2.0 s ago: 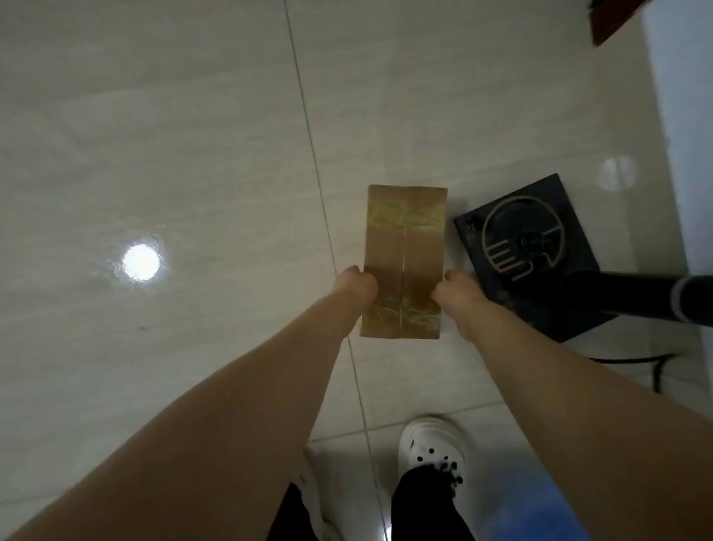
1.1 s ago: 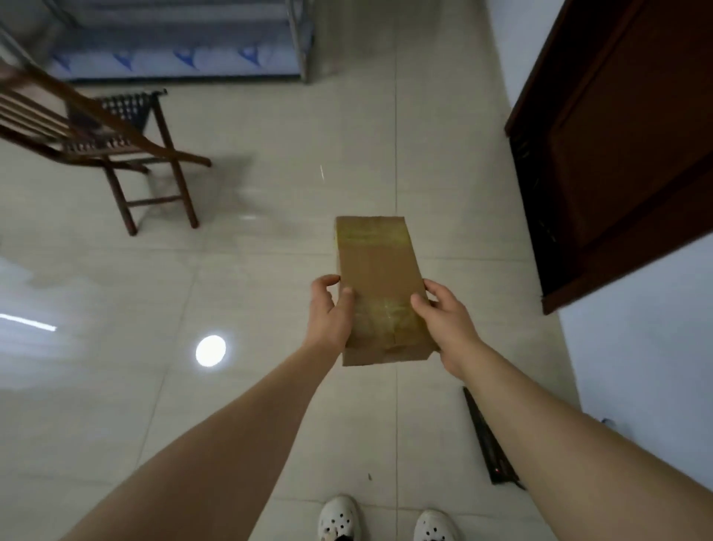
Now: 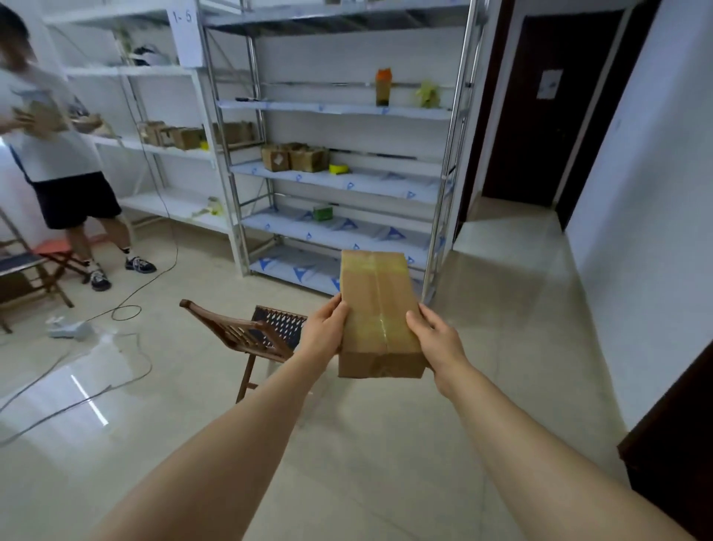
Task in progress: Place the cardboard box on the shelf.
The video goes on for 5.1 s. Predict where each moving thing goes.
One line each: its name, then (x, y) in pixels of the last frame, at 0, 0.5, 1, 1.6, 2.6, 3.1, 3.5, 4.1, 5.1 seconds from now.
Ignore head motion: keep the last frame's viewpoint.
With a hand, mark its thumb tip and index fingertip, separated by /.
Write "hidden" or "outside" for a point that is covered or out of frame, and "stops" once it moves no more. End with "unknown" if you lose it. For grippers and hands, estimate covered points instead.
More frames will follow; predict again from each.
long flat cardboard box with shipping label: (379, 313) (343, 236) (326, 201) (343, 171) (263, 153) (221, 149) (228, 149) (235, 145) (246, 140)
left hand: (345, 298)/(343, 286) (318, 231)/(324, 234) (308, 198)/(314, 201) (332, 170)/(334, 169) (260, 154)/(262, 153) (221, 147)/(223, 153) (219, 149)/(222, 148) (232, 138)/(231, 145) (237, 137)/(241, 136)
right hand: (406, 309)/(414, 301) (361, 229)/(368, 225) (340, 194)/(344, 193) (354, 168)/(353, 167) (268, 159)/(266, 148) (235, 160)/(231, 154) (230, 153)/(232, 148) (235, 148)/(238, 143) (253, 133)/(262, 138)

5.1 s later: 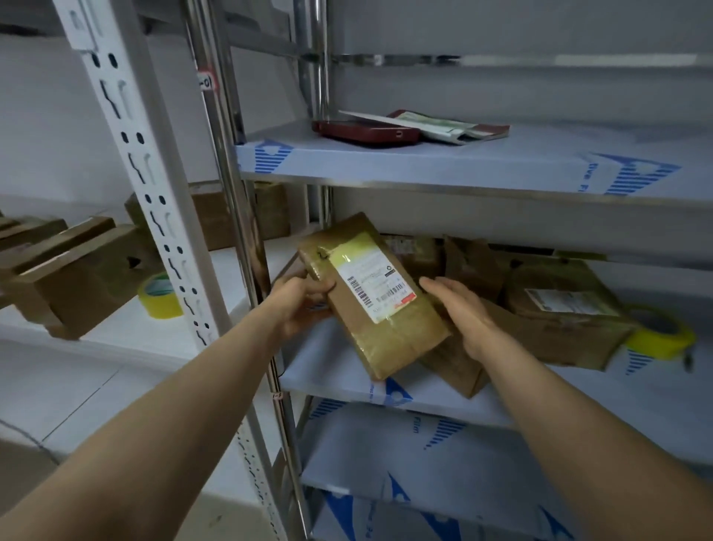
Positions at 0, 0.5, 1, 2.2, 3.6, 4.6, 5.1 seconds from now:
long flat cardboard box with shipping label: (373, 297) (363, 310) (340, 292) (387, 292) (363, 292) (346, 336) (366, 350)
small cardboard box with red sticker: (468, 351) (468, 351) (468, 351) (468, 351) (468, 351) (456, 339) (448, 334)
left hand: (334, 289)/(334, 276) (320, 315)/(342, 272) (308, 243)/(318, 280) (309, 307)/(327, 260) (378, 347)/(307, 260) (323, 305)/(330, 330) (335, 322)/(344, 340)
right hand: (420, 279)/(432, 277) (384, 341)/(397, 298) (386, 311)/(380, 263) (448, 262)/(427, 277) (359, 319)/(396, 276) (437, 311)/(441, 290) (442, 354)/(462, 309)

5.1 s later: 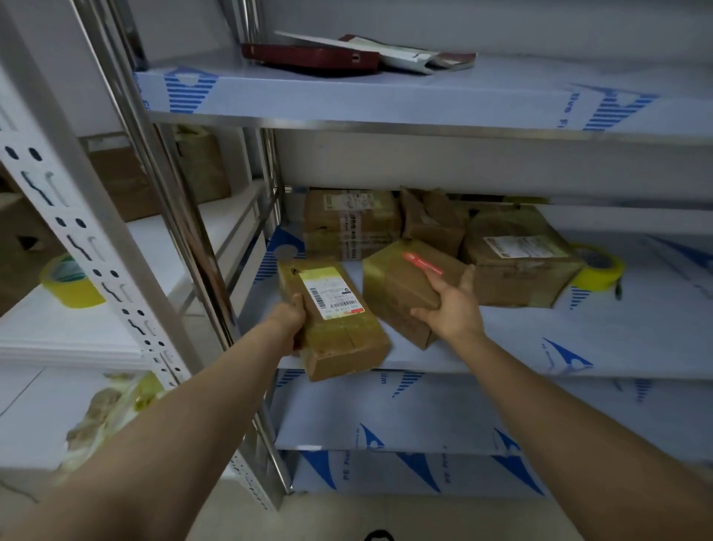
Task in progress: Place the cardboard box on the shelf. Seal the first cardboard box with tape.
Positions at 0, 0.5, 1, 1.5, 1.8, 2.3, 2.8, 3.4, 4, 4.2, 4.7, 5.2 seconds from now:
long flat cardboard box with shipping label: (332, 316) (329, 319) (330, 313) (330, 313) (330, 313) (330, 313) (330, 313) (330, 313) (330, 313) (330, 313) (339, 318) (363, 331)
small cardboard box with red sticker: (413, 289) (374, 262) stops
yellow tape roll: (595, 269) (595, 269) (595, 269) (595, 269) (595, 269) (601, 270) (646, 282) (600, 297) (521, 351) (494, 355) (462, 354) (487, 323)
left hand: (296, 291)/(308, 308) (304, 306)/(309, 312) (389, 273)/(360, 253) (554, 277)/(551, 281) (615, 266)/(627, 276) (617, 262)/(618, 268) (606, 276)/(627, 270) (574, 266)/(576, 259) (471, 318)/(480, 332) (449, 325)/(452, 343) (334, 353)/(336, 309) (412, 366)/(394, 321)
right hand: (410, 311)/(427, 263) (392, 281)/(403, 250) (442, 295)/(471, 260) (592, 310)/(592, 297) (626, 293)/(618, 279) (599, 283)/(593, 263) (634, 313)/(642, 297) (594, 334)/(592, 305) (509, 348)/(500, 342) (472, 330)/(472, 339) (403, 317)/(406, 318) (466, 318)/(463, 295)

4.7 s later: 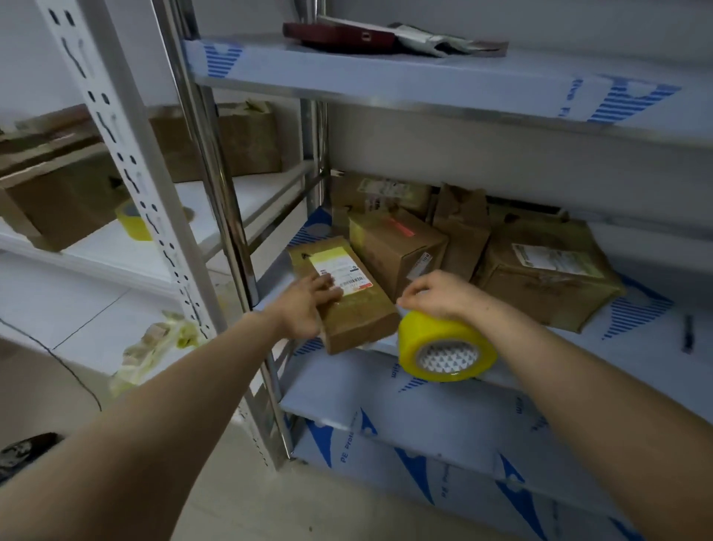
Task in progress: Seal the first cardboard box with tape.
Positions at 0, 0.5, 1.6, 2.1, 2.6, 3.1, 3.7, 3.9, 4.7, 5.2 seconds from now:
long flat cardboard box with shipping label: (344, 292) (362, 308) (383, 311) stops
yellow tape roll: (446, 346) (481, 323) (494, 330) (494, 330) (494, 330) (494, 330) (491, 330) (498, 325) (497, 273) (462, 275)
left hand: (327, 320)/(340, 282) (396, 349)/(393, 305) (356, 334)/(346, 287) (342, 344)/(341, 303) (337, 322)/(349, 290) (343, 318)/(352, 289) (365, 340)/(367, 290) (388, 330)/(387, 287) (472, 233)/(467, 229) (420, 231)/(418, 236)
right hand: (395, 298)/(401, 302) (461, 314)/(466, 293) (381, 333)/(382, 297) (382, 333)/(383, 296) (380, 328)/(384, 294) (379, 327)/(385, 293) (482, 362)/(484, 320) (484, 357)/(491, 331) (491, 321)/(488, 290) (448, 288)/(447, 273)

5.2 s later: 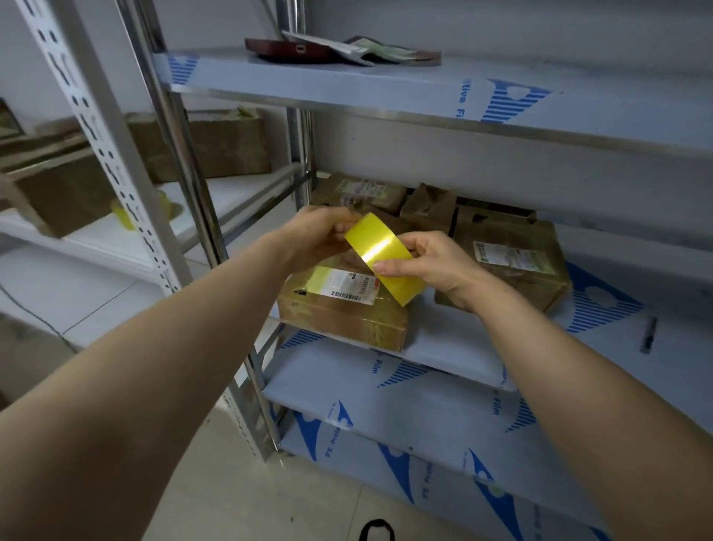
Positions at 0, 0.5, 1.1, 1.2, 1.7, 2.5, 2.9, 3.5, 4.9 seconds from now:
yellow tape roll: (384, 259) (338, 255) (257, 275) (244, 295) (233, 309) (247, 315) (249, 322) (257, 324) (261, 330)
left hand: (362, 222)/(355, 225) (333, 213)/(331, 224) (317, 222)/(304, 226) (311, 224)/(299, 227) (318, 244)/(309, 249) (326, 254)/(325, 258) (327, 257)/(325, 261) (329, 254)/(330, 260) (335, 281)/(330, 253)
right hand: (374, 271)/(373, 257) (311, 242)/(320, 252) (270, 251)/(268, 269) (270, 252)/(265, 270) (258, 280)/(246, 290) (270, 288)/(257, 300) (272, 298)/(257, 308) (277, 305)/(261, 316) (277, 301)/(266, 323)

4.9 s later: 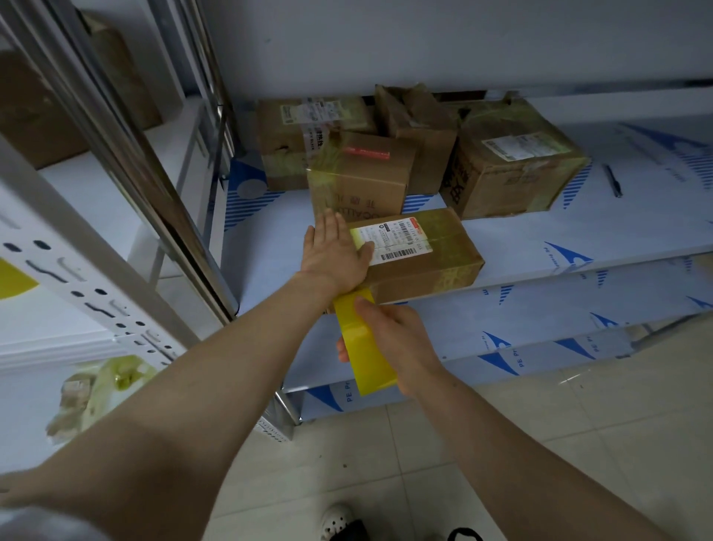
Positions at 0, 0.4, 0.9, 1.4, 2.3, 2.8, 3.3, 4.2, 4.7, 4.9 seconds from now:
long flat cardboard box with shipping label: (399, 257) (399, 257) (401, 252) (401, 252) (406, 251) (430, 263) (427, 252) (422, 257) (408, 266) (401, 268)
yellow tape roll: (365, 342) (363, 339) (366, 367) (364, 358) (369, 353) (407, 355) (392, 329) (403, 324) (345, 273) (342, 239)
left hand: (372, 241)/(339, 209) (379, 230)/(340, 220) (372, 217)/(346, 236) (366, 206)/(347, 239) (365, 305)/(357, 211) (390, 269)/(373, 272) (375, 192)/(350, 223) (368, 251)/(356, 250) (307, 253)/(317, 259) (321, 235)/(333, 245)
right hand: (350, 298)/(344, 329) (361, 303)/(352, 337) (353, 323)/(350, 358) (347, 314)/(350, 342) (348, 303)/(356, 343) (390, 322)/(384, 342) (373, 283)/(372, 306) (385, 300)/(367, 306) (296, 203)/(328, 229) (299, 177)/(322, 223)

